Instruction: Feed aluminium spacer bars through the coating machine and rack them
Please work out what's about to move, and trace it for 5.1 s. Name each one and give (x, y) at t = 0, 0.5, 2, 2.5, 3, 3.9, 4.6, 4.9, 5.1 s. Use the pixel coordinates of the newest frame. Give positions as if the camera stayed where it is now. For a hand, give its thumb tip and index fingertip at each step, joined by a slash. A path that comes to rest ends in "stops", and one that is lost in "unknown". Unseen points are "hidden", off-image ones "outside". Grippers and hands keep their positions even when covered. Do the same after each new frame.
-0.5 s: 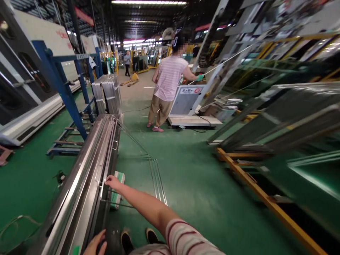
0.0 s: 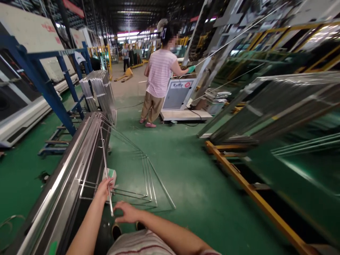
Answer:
rectangular aluminium spacer frame: (125, 162) (149, 161) hidden hidden (35, 192) hidden outside outside outside
thin black-handled tool: (27, 219) (27, 219) (27, 219) (27, 219) (27, 219) (11, 240) outside (1, 248) (34, 227)
right hand: (117, 222)/(115, 213) (152, 233)/(150, 229) (42, 217)/(53, 205) (51, 190)/(57, 182) (37, 200)/(40, 196) outside outside outside outside

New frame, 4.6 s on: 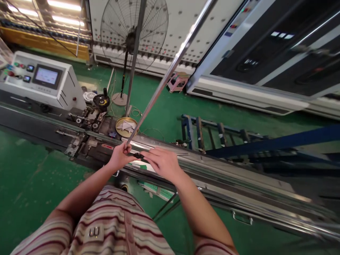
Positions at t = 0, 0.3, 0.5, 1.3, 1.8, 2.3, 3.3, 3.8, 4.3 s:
rectangular aluminium spacer frame: (167, 76) (168, 79) (170, 80) (181, 117) (200, 127) (185, 124) (114, 116) (165, 129) (156, 117)
thin black-handled tool: (146, 157) (166, 136) (164, 144) (157, 144) stops
left hand: (141, 160)/(127, 153) (140, 161)/(126, 152) (138, 159)/(128, 153) (138, 149)/(134, 134) (162, 136)/(158, 123) (148, 129)/(144, 120) unknown
right hand: (144, 159)/(139, 155) (160, 138)/(158, 134) (157, 143)/(155, 141) (189, 184)/(187, 183) (207, 171)/(205, 170) (205, 167)/(211, 171) (114, 137)/(122, 138) (178, 145)/(198, 153) (148, 133)/(145, 136)

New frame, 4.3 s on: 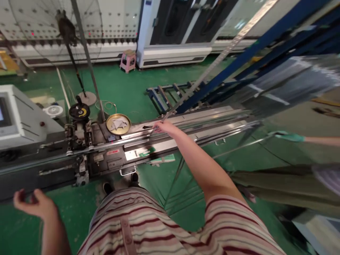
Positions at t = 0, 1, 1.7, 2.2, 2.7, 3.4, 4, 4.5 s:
rectangular aluminium spacer frame: (154, 106) (53, 134) (80, 141) (203, 123) (196, 106) (139, 118) (114, 123) (106, 127)
left hand: (42, 190)/(21, 189) outside (23, 175)/outside (132, 138)/(108, 134) (157, 127)/(147, 118) (98, 141)/(86, 131) (13, 163)/outside unknown
right hand: (154, 124)/(153, 128) (55, 161)/(54, 165) (72, 152)/(70, 158) (293, 81)/(312, 71) unknown

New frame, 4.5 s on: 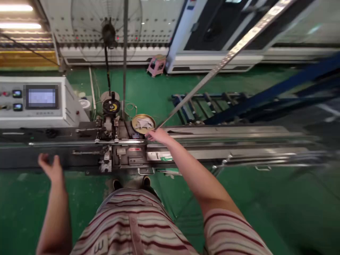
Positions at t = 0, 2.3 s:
rectangular aluminium spacer frame: (141, 120) (209, 114)
right hand: (146, 133)/(146, 136) (247, 135)/(263, 137)

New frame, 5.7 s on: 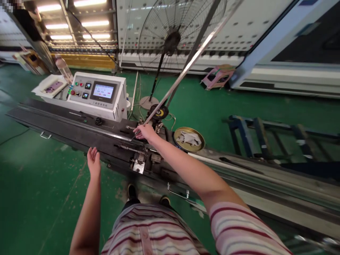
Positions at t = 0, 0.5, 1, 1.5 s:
rectangular aluminium spacer frame: (149, 113) (266, 145) outside outside
left hand: (98, 153)/(93, 148) (180, 143)/(158, 131) (330, 176)/(299, 151) (303, 168)/(297, 151)
right hand: (137, 129)/(133, 132) (240, 149)/(231, 153) unknown

